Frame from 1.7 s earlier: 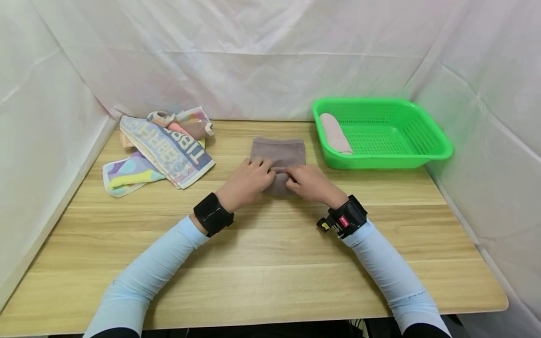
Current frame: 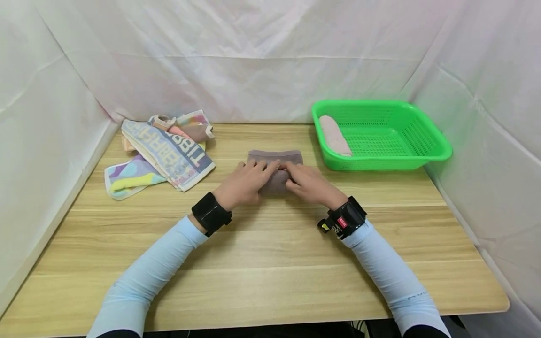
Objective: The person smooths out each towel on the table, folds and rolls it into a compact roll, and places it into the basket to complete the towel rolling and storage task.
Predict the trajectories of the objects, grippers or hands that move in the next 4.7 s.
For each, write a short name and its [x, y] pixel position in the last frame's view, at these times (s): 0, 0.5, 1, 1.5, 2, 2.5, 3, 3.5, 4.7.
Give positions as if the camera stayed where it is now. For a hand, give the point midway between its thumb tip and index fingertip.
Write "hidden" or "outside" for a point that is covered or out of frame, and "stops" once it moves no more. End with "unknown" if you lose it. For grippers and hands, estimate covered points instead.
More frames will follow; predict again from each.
plain taupe towel: [276, 175] [274, 177] [274, 181] [276, 184] [274, 186] [286, 191] [290, 192] [294, 191] [367, 109]
left hand: [269, 182] [265, 182] [269, 183] [270, 186] [268, 189] [276, 179] [276, 170] [282, 165] [276, 151]
right hand: [283, 175] [279, 182] [280, 179] [281, 180] [279, 189] [284, 183] [289, 179] unknown

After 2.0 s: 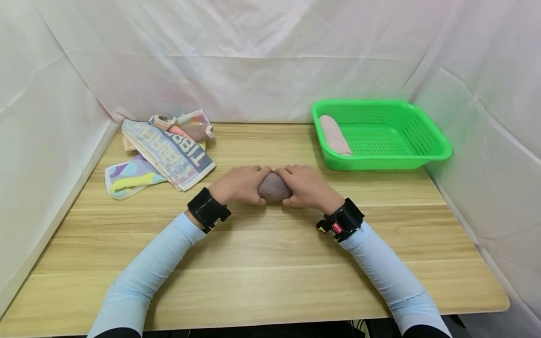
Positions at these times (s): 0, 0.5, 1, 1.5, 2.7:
plain taupe towel: [274, 186] [286, 190] [290, 191] [294, 191] [367, 109]
left hand: [268, 188] [277, 179] [276, 170] [282, 165] [276, 151]
right hand: [279, 188] [284, 183] [289, 179] unknown

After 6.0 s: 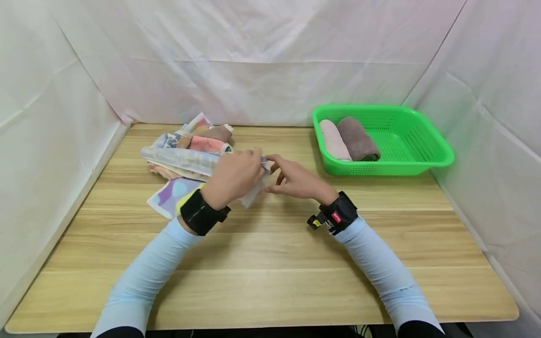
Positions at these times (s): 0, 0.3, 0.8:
pastel purple, blue and yellow towel: [172, 197] [183, 195] [214, 203]
right hand: [265, 173] [275, 167] unknown

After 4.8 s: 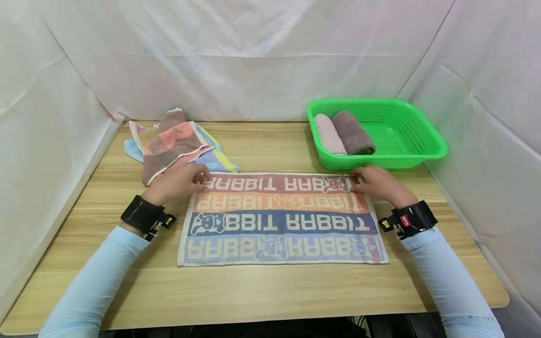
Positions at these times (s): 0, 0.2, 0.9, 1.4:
right hand: [351, 183] [351, 183] [363, 185] unknown

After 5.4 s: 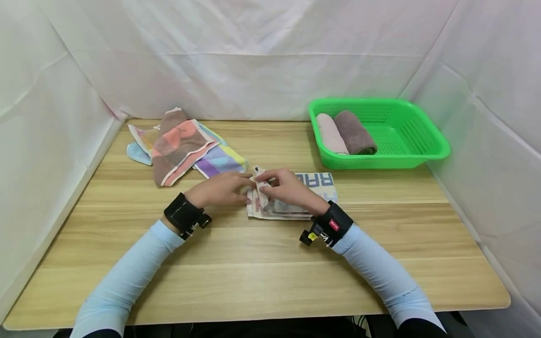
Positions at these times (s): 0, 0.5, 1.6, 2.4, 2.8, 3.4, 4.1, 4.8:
striped RABBIT lettered towel: [289, 202] [290, 199] [279, 174] [277, 159] stops
left hand: [252, 195] [248, 191] [245, 178] [272, 190] [270, 185] [269, 179] [266, 186] [267, 175]
right hand: [257, 185] [267, 198] [284, 182] [278, 171] [282, 188] [284, 180] [289, 189] [284, 175]

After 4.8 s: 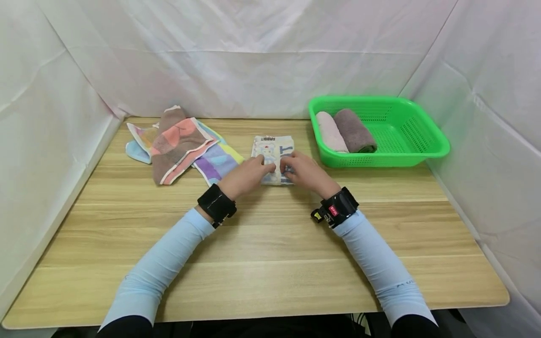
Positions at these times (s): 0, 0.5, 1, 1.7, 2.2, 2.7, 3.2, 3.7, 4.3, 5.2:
striped RABBIT lettered towel: [274, 160] [274, 160] [275, 164] [273, 169] [275, 170] [275, 169] [275, 171] [274, 174] [275, 178] [282, 179]

